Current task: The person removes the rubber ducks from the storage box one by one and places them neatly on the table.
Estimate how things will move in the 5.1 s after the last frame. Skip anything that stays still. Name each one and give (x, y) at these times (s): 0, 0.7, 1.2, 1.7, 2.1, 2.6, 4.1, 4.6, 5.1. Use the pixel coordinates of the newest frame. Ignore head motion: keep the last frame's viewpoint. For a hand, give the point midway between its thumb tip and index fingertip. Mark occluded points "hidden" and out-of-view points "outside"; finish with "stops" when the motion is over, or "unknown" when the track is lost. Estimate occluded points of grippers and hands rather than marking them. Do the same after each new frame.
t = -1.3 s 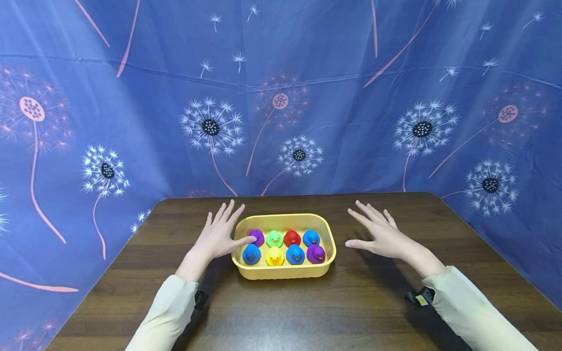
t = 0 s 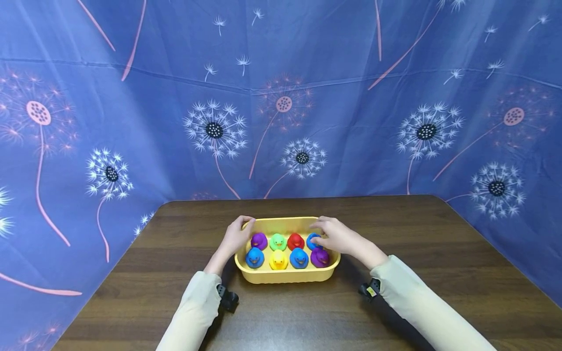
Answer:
blue rubber duck: (313, 241) (309, 241) (310, 240) (309, 236) (318, 228) (333, 224) (342, 240) stops
right hand: (316, 236) (313, 243) (313, 242) (312, 237) (322, 227) (336, 223) (348, 240) stops

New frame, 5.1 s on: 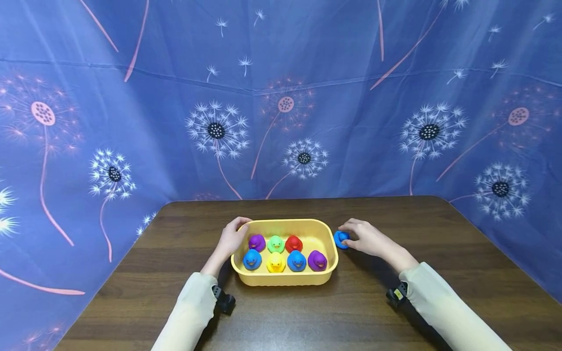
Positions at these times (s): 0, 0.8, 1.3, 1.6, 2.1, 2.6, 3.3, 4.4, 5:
right hand: (347, 237) (338, 222) (326, 224) (319, 229) (307, 236) (298, 241) (295, 245) (297, 242) (297, 241)

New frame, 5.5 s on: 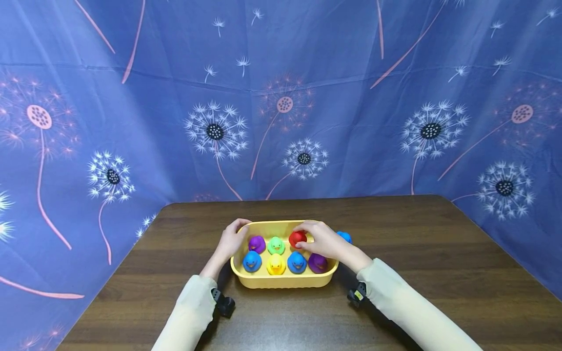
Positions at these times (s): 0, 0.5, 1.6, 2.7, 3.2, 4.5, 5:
red rubber duck: (298, 239) (301, 239) (303, 232) (331, 227) (343, 226) (361, 239) (362, 243)
right hand: (300, 240) (303, 240) (308, 235) (337, 227) (351, 229) (369, 239) (371, 242)

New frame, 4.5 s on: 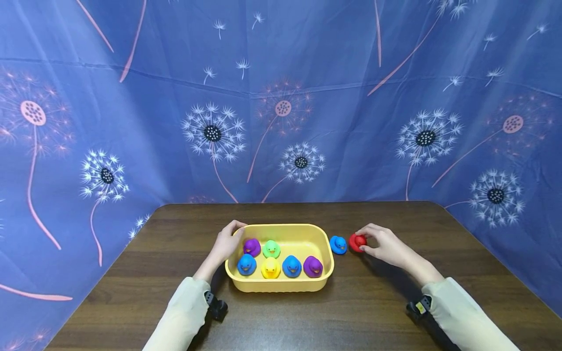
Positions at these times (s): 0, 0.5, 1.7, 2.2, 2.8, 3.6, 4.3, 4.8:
right hand: (365, 244) (367, 247) (351, 234) (333, 231) (313, 235) (292, 243) (278, 249) (274, 251)

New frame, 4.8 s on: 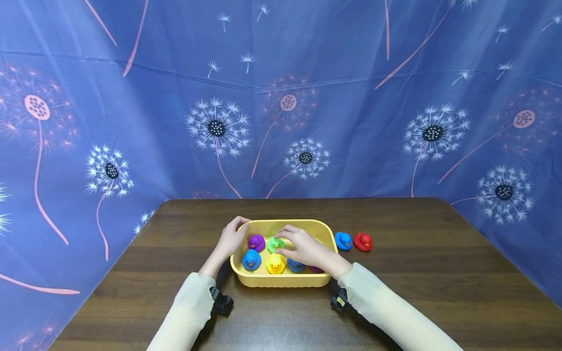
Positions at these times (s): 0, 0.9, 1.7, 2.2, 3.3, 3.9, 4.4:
green rubber duck: (276, 245) (276, 245) (283, 247) (283, 246) (290, 239) (300, 237) (307, 235)
right hand: (279, 248) (280, 249) (284, 249) (284, 248) (292, 240) (303, 239) (310, 237)

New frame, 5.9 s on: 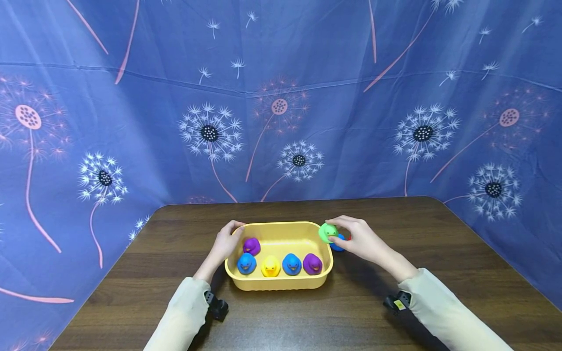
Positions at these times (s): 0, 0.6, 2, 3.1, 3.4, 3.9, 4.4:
green rubber duck: (328, 232) (341, 230) (372, 230) (379, 241) stops
right hand: (333, 233) (348, 232) (381, 231) (388, 242) (387, 242) (386, 242) (384, 237)

